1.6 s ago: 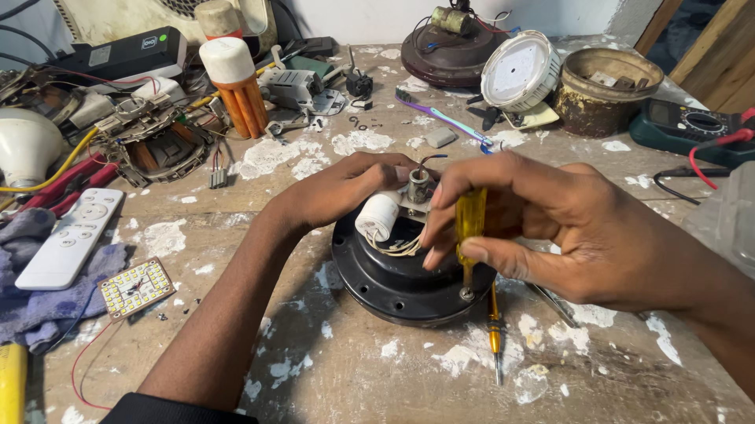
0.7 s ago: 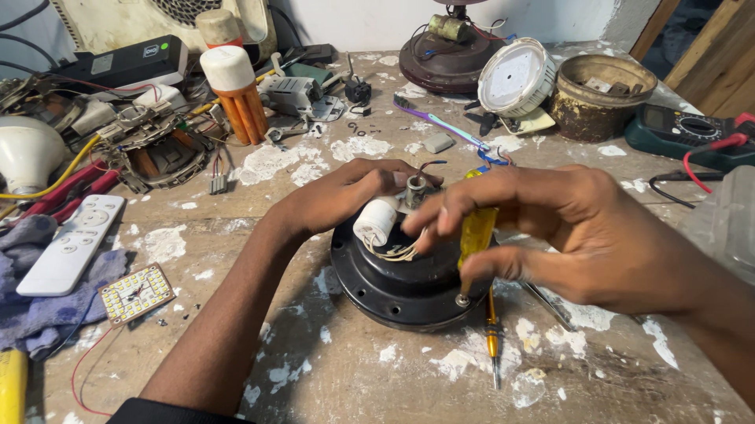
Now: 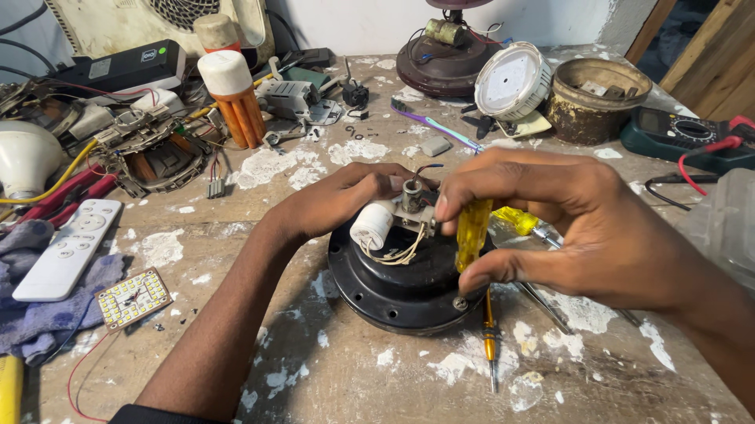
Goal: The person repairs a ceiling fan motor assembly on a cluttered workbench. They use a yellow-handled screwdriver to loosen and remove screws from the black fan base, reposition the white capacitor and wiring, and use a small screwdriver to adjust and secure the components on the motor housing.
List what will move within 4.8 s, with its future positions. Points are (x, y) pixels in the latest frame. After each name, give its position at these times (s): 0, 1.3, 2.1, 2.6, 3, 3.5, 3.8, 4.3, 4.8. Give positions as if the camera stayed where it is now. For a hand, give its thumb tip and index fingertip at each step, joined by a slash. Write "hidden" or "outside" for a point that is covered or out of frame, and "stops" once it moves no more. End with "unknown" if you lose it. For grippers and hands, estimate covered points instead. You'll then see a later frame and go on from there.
yellow-handled screwdriver: (471, 238) (461, 227) (454, 227) (454, 229) (455, 232) (467, 227) (472, 229) (465, 229) (459, 229)
left hand: (394, 184)/(412, 191) (385, 184)/(409, 191) (378, 188)/(405, 190) (379, 185)/(406, 192) stops
right hand: (473, 291)/(445, 221) (454, 246)/(431, 186) (449, 253)/(425, 202) (443, 274)/(420, 205) (446, 291)/(414, 209) (467, 250)/(455, 167) (489, 242)/(462, 194) (458, 261)/(439, 205) (453, 261)/(423, 191)

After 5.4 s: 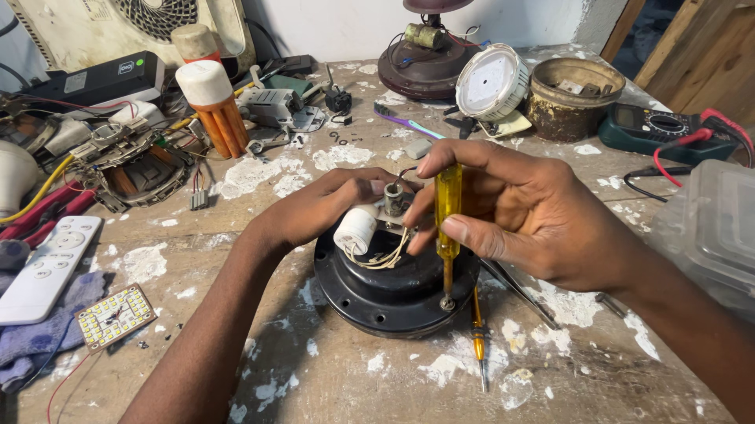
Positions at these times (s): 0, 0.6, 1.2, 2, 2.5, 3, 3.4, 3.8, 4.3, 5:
yellow-handled screwdriver: (448, 218) (455, 225) (448, 223) (455, 217) (451, 224) (458, 219) (463, 210) (442, 229) (456, 212) (461, 214)
right hand: (457, 235)/(424, 177) (463, 240)/(433, 191) (463, 244)/(429, 188) (450, 235)/(429, 177) (454, 240)/(428, 176) (450, 235)/(426, 182) (453, 218)/(441, 174) (431, 267)/(435, 221) (457, 237)/(437, 149) (459, 237)/(430, 162)

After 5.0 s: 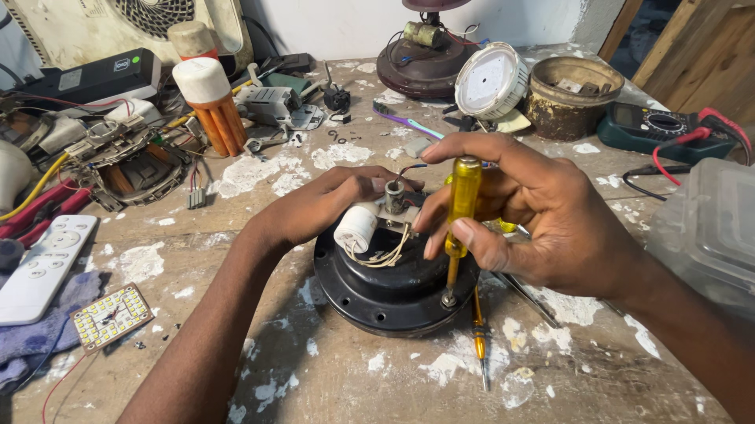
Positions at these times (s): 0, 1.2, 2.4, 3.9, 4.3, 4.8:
yellow-handled screwdriver: (461, 212) (475, 279) (603, 229) (488, 235) (507, 236) (489, 255)
black fan motor with white capacitor: (394, 272) (393, 272) (377, 264) (384, 266) (390, 266) (391, 267)
metal screw: (448, 302) (447, 301) (612, 282) (614, 296) stops
left hand: (374, 187)/(410, 189) (375, 185)/(410, 189) (353, 194)/(394, 193) (368, 178)/(397, 188) (367, 163)/(377, 179) (365, 174)/(385, 178)
right hand: (459, 236)/(430, 160) (465, 319)/(445, 294) (601, 274)/(616, 250) (487, 286)/(446, 196) (485, 306)/(472, 237) (476, 322)/(426, 198)

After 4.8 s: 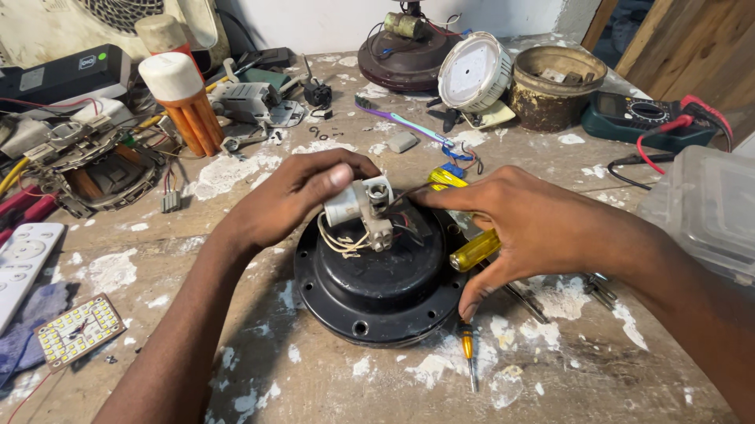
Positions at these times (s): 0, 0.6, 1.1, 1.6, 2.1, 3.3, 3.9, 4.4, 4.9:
yellow-handled screwdriver: (477, 250) (524, 227) (529, 180) (464, 217) (467, 216) (470, 233) (474, 244) (465, 234) (522, 231)
left hand: (349, 171)/(370, 174) (355, 186)/(368, 178) (373, 203)/(383, 190) (374, 202)/(381, 200) (372, 202)/(379, 196) stops
right hand: (466, 318)/(412, 194) (501, 294)/(485, 248) (558, 176)/(502, 193) (458, 229)/(443, 214) (461, 231)/(442, 215) (474, 257)/(445, 217) (482, 273)/(452, 240) (451, 270)/(466, 240) (454, 224)/(520, 292)

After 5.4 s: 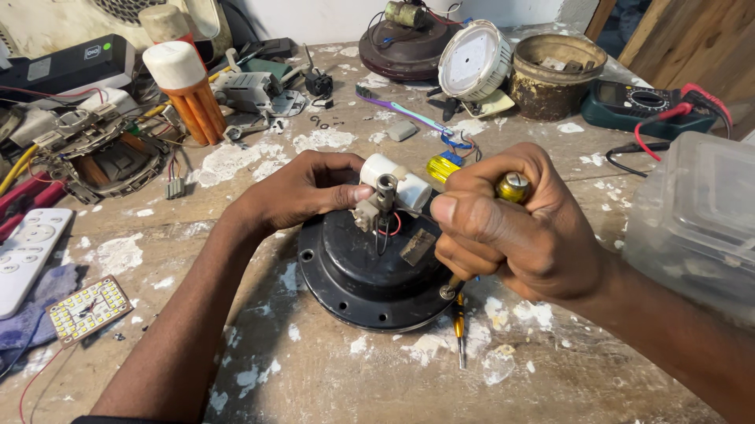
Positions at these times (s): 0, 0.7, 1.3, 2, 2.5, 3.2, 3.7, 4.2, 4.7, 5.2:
yellow-handled screwdriver: (507, 194) (489, 197) (457, 233) (472, 221) (468, 222) (443, 219) (464, 218) (461, 211) stops
metal screw: (447, 292) (438, 305) (443, 291) stops
right hand: (451, 208)/(497, 243) (445, 230)/(487, 228) (453, 192)/(442, 218) (522, 165)/(464, 224) (480, 175)/(464, 178) (430, 240)/(446, 178) (473, 216)/(446, 197) (454, 242)/(444, 180) (447, 249)/(437, 195) (442, 238)/(440, 172)

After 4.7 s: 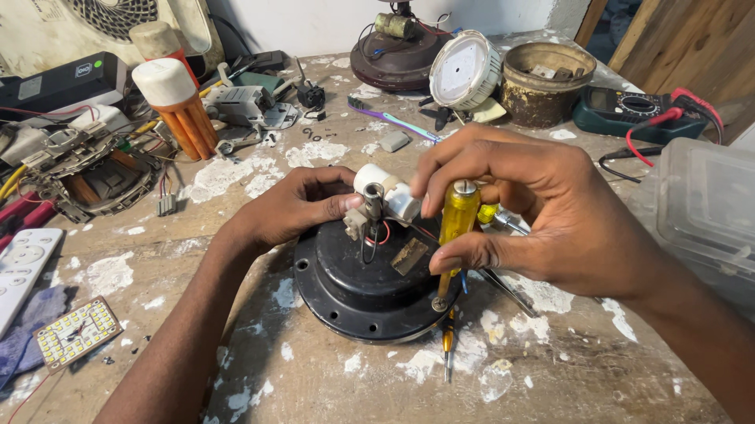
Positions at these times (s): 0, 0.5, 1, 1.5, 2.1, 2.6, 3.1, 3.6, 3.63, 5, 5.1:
yellow-handled screwdriver: (457, 228) (451, 226) (451, 223) (445, 223) (437, 221) (439, 227) (450, 227) (440, 220) (440, 220) (488, 178) hidden
right hand: (442, 262)/(429, 207) (435, 251)/(432, 185) (443, 239)/(418, 165) (446, 231)/(432, 166) (454, 230)/(418, 170) (455, 252)/(419, 186) (437, 244)/(411, 184) (454, 231)/(417, 163) (452, 234)/(415, 167) (513, 177)/(488, 118) (489, 218)/(457, 179)

